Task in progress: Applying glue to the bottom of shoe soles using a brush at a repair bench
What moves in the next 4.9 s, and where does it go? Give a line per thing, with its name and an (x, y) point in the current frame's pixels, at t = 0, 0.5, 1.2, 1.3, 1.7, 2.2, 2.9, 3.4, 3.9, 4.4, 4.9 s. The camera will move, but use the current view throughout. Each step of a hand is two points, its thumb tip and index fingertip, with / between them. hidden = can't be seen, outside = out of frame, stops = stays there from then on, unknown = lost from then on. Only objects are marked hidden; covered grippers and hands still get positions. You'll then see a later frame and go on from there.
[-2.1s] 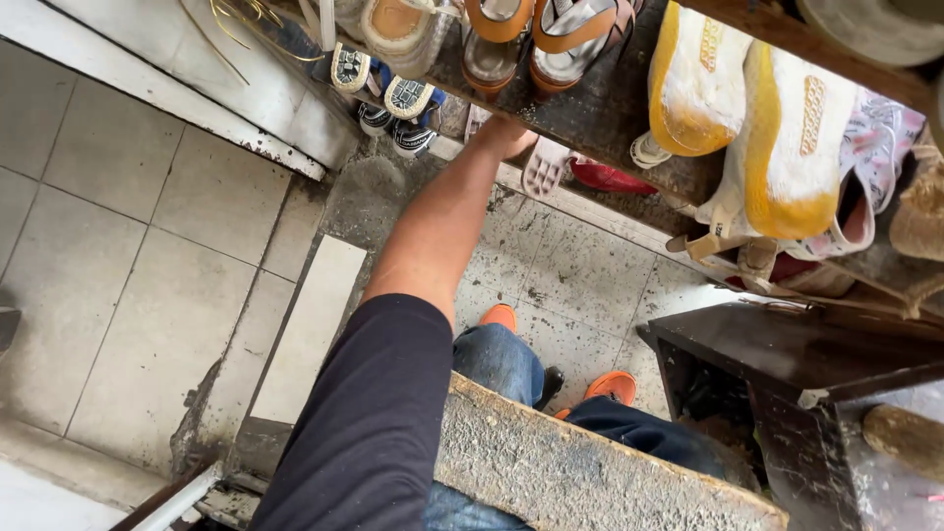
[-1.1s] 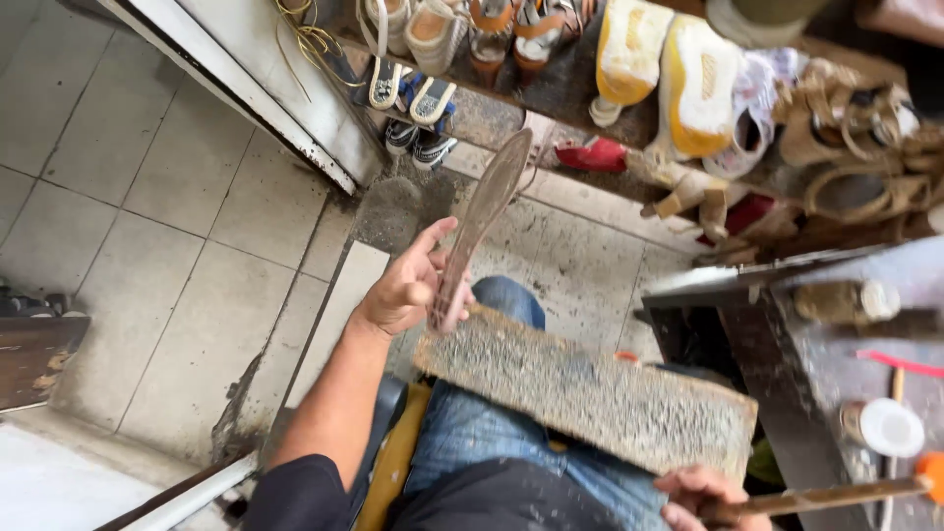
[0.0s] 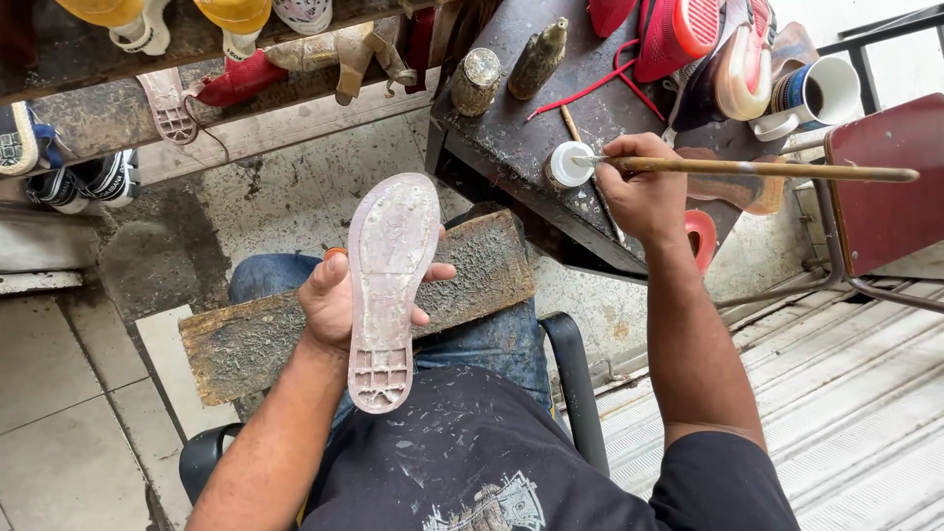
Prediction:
pink rubber shoe sole: (388, 288) (387, 273) (401, 293) (397, 298) (388, 302) (386, 306) (380, 303) (357, 313) (349, 298) (359, 306) (354, 297)
long wooden-handled glue brush: (745, 168) (767, 176) (622, 192) (618, 194) (623, 215) (613, 211) (547, 321) (587, 202) (581, 257) (597, 204) (577, 214)
left hand: (341, 262)/(395, 221) (327, 248)/(394, 210) (356, 299)/(405, 206) (351, 314)/(397, 203) (369, 333)/(374, 201) (370, 336)/(386, 203) (311, 301)/(388, 204) (255, 328)/(374, 200) (245, 300)/(363, 215) (267, 296)/(372, 222) (268, 299)/(358, 207)
right hand: (605, 166)/(609, 152) (637, 160)/(656, 155) (483, 202)/(511, 182) (472, 194)/(500, 177) (477, 189)/(512, 184) (461, 193)/(493, 190) (385, 328)/(399, 320) (445, 209)/(478, 199) (429, 275)/(444, 280) (450, 203)/(466, 210) (411, 240)/(427, 250)

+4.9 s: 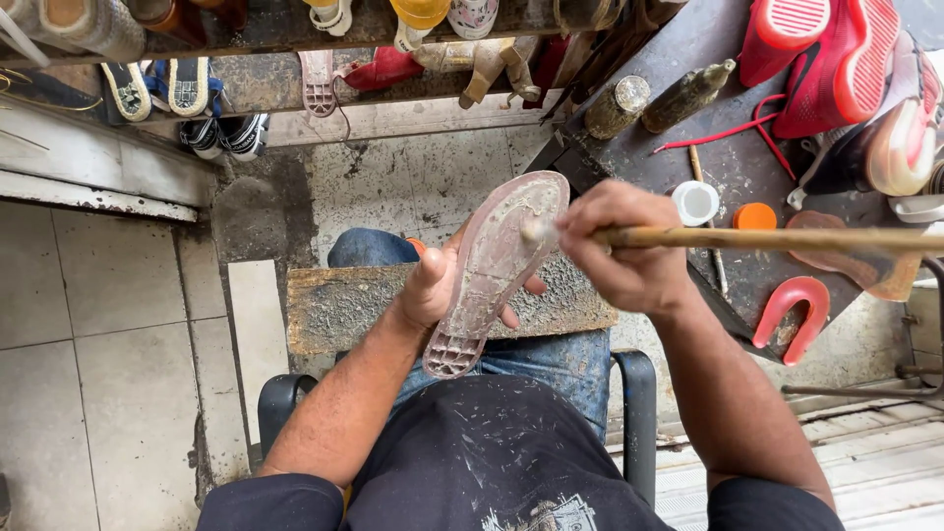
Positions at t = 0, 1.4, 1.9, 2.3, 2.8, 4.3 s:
long wooden-handled glue brush: (745, 239) (752, 172) (730, 280) (729, 237) (764, 200) (792, 254)
left hand: (425, 253)/(509, 192) (403, 242)/(503, 199) (426, 235)/(532, 202) (439, 239)/(541, 212) (414, 238)/(524, 213) (435, 276)/(520, 229)
right hand: (558, 231)/(576, 243) (598, 175)/(635, 167) (563, 194)/(577, 228) (562, 215)/(593, 207) (600, 186)/(635, 183) (778, 232)/(727, 226)

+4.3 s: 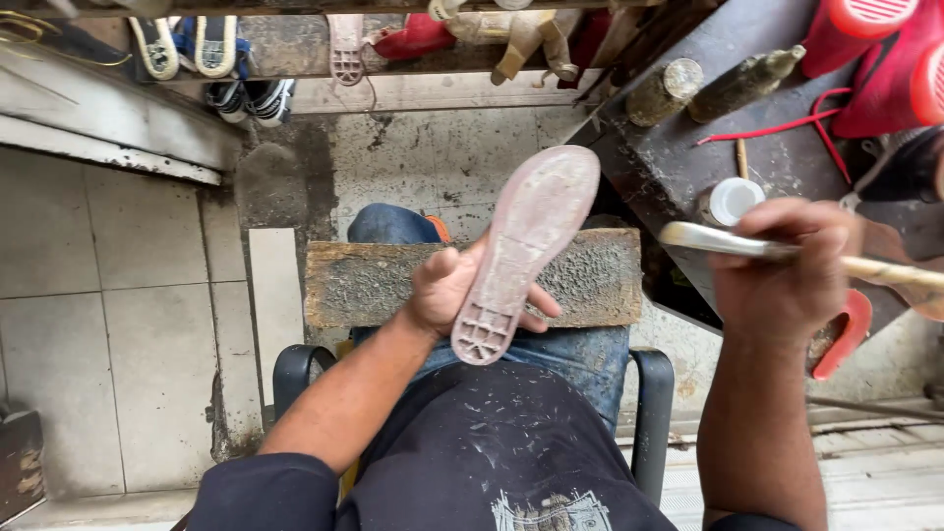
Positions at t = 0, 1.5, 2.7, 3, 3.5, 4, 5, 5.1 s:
pink rubber shoe sole: (522, 254) (536, 241) (533, 254) (533, 250) (540, 276) (534, 273) (531, 262) (532, 263)
long wooden-handled glue brush: (841, 263) (785, 239) (832, 226) (791, 247) (764, 226) (808, 191) outside outside
left hand: (451, 262)/(542, 216) (438, 247)/(553, 202) (434, 260)/(549, 229) (433, 254)/(548, 213) (441, 257)/(569, 239) (420, 273)/(553, 234) (470, 258)/(544, 219) (471, 266)/(542, 225)
right hand: (828, 237)/(768, 227) (610, 238)/(636, 246) (677, 219)/(704, 226) (606, 266)/(643, 267) (606, 180)/(631, 185) (662, 165)/(689, 172) (807, 203)/(814, 188) (798, 202)/(809, 184)

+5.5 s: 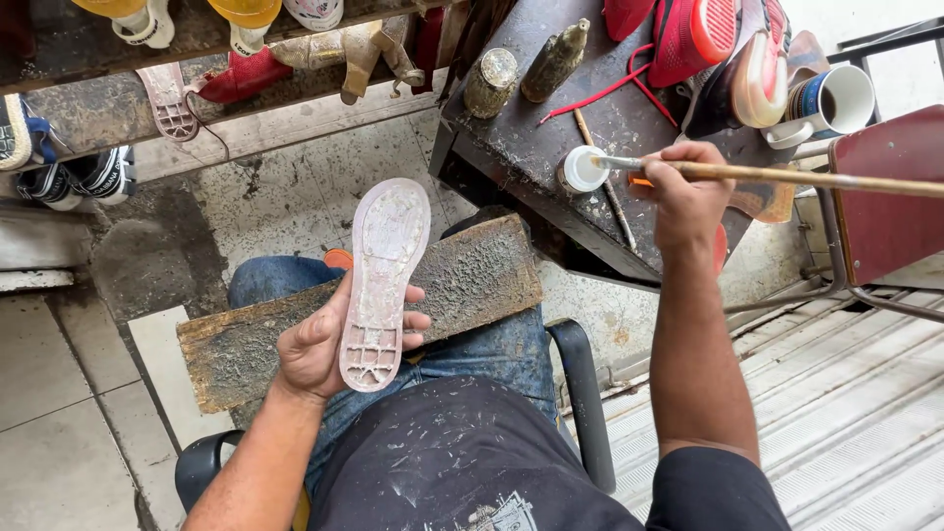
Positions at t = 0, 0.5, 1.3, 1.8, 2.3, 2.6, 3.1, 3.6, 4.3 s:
pink rubber shoe sole: (382, 283) (393, 260) (416, 267) (415, 238) (414, 225) (405, 216) (383, 206) (388, 206) (431, 279)
long wooden-handled glue brush: (767, 174) (633, 234) (559, 157) (518, 248) (507, 241) (525, 315) (562, 374) (555, 409) (620, 168)
left hand: (330, 327)/(387, 257) (316, 287)/(407, 232) (316, 311)/(424, 242) (317, 268)/(407, 225) (323, 242)/(404, 199) (315, 232)/(400, 190) (296, 238)/(379, 182) (300, 251)/(378, 180) (313, 362)/(421, 237)
right hand: (649, 161)/(665, 154) (608, 216)/(576, 223) (443, 173)/(468, 166) (403, 297)/(426, 282) (411, 272)/(426, 257) (404, 347)/(418, 344) (442, 366)/(446, 374) (410, 421)/(423, 412) (507, 159)/(535, 164)

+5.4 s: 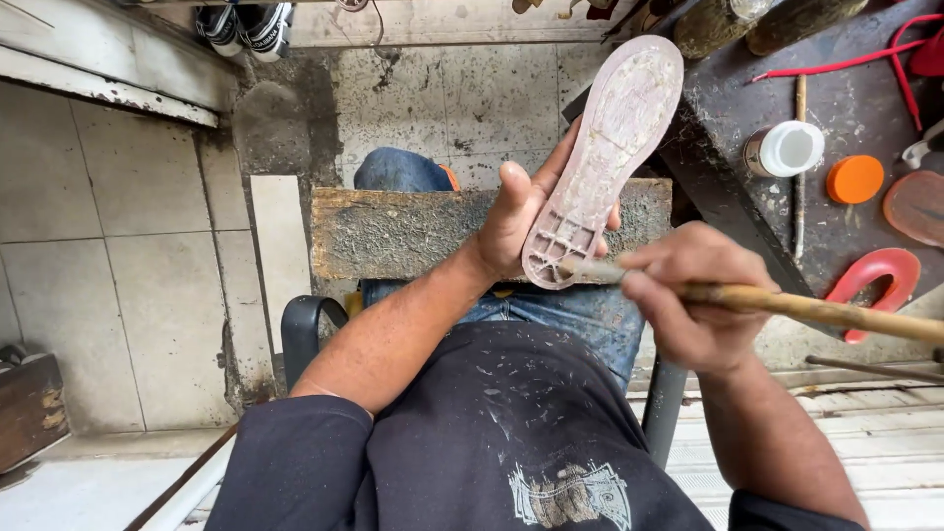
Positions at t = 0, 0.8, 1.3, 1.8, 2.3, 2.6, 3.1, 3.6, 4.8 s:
pink rubber shoe sole: (602, 162) (563, 221) (562, 189) (517, 223) (527, 249) (525, 249) (523, 257) (524, 252) (530, 243)
long wooden-handled glue brush: (767, 301) outside outside (922, 238) (805, 220) (854, 211) (858, 205) (890, 187) (873, 150)
left hand: (501, 166)/(595, 120) (505, 270)/(499, 189) (535, 237)/(530, 143) (529, 95)/(600, 134) (563, 117)/(634, 163) (559, 117)/(632, 160) (569, 125)/(641, 161) (564, 119)/(635, 170) (569, 110)/(638, 173)
right hand: (623, 277)/(647, 278) (858, 160)/(881, 142) (904, 164)/(930, 162) (881, 220)/(824, 210) (632, 185)/(650, 187) (679, 159)/(702, 167) (680, 181)/(728, 166) (721, 141)/(768, 146) (710, 113)/(754, 112)

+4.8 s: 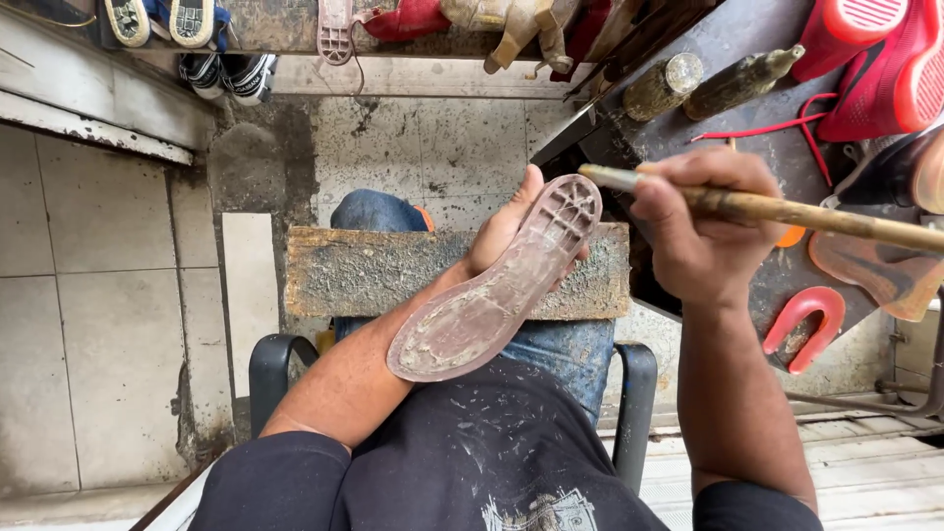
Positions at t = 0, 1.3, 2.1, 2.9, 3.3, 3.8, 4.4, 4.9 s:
pink rubber shoe sole: (499, 286) (500, 290) (510, 288) (496, 322) (521, 296) (518, 256) (549, 242) (554, 233)
long wooden-handled glue brush: (774, 211) (780, 208) (773, 250) outside outside (873, 276) (733, 268) (685, 343)
left hand: (531, 169)/(594, 224) (535, 179)/(591, 213) (547, 184)/(599, 221) (490, 223)/(550, 255) (458, 249)/(552, 248) (437, 218)/(548, 207) (446, 210)/(569, 205) (453, 189)/(576, 190)
right hand: (648, 177)/(682, 177) (648, 186)/(684, 185) (577, 272)/(602, 299) (808, 196)/(821, 189) (770, 207)/(792, 197) (826, 223)/(831, 247) (589, 257)/(616, 242) (541, 282)/(563, 288)

